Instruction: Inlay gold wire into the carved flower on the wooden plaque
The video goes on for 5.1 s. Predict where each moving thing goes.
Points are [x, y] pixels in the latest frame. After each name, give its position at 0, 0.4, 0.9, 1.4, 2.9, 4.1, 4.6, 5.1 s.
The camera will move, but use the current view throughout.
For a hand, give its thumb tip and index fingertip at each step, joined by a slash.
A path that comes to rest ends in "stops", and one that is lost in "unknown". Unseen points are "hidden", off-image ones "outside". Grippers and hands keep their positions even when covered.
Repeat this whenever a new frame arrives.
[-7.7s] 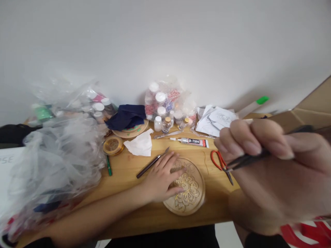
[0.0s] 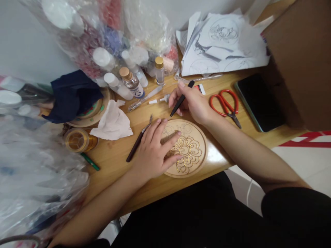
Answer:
black tweezers: [182, 99] [182, 99] [182, 99] [183, 98] [198, 122] [189, 128] stops
right hand: [179, 68]/[171, 105] [177, 73]/[169, 105] [177, 71]/[171, 106] [173, 76]/[172, 105] [191, 127]/[186, 125] [187, 129]/[184, 132] stops

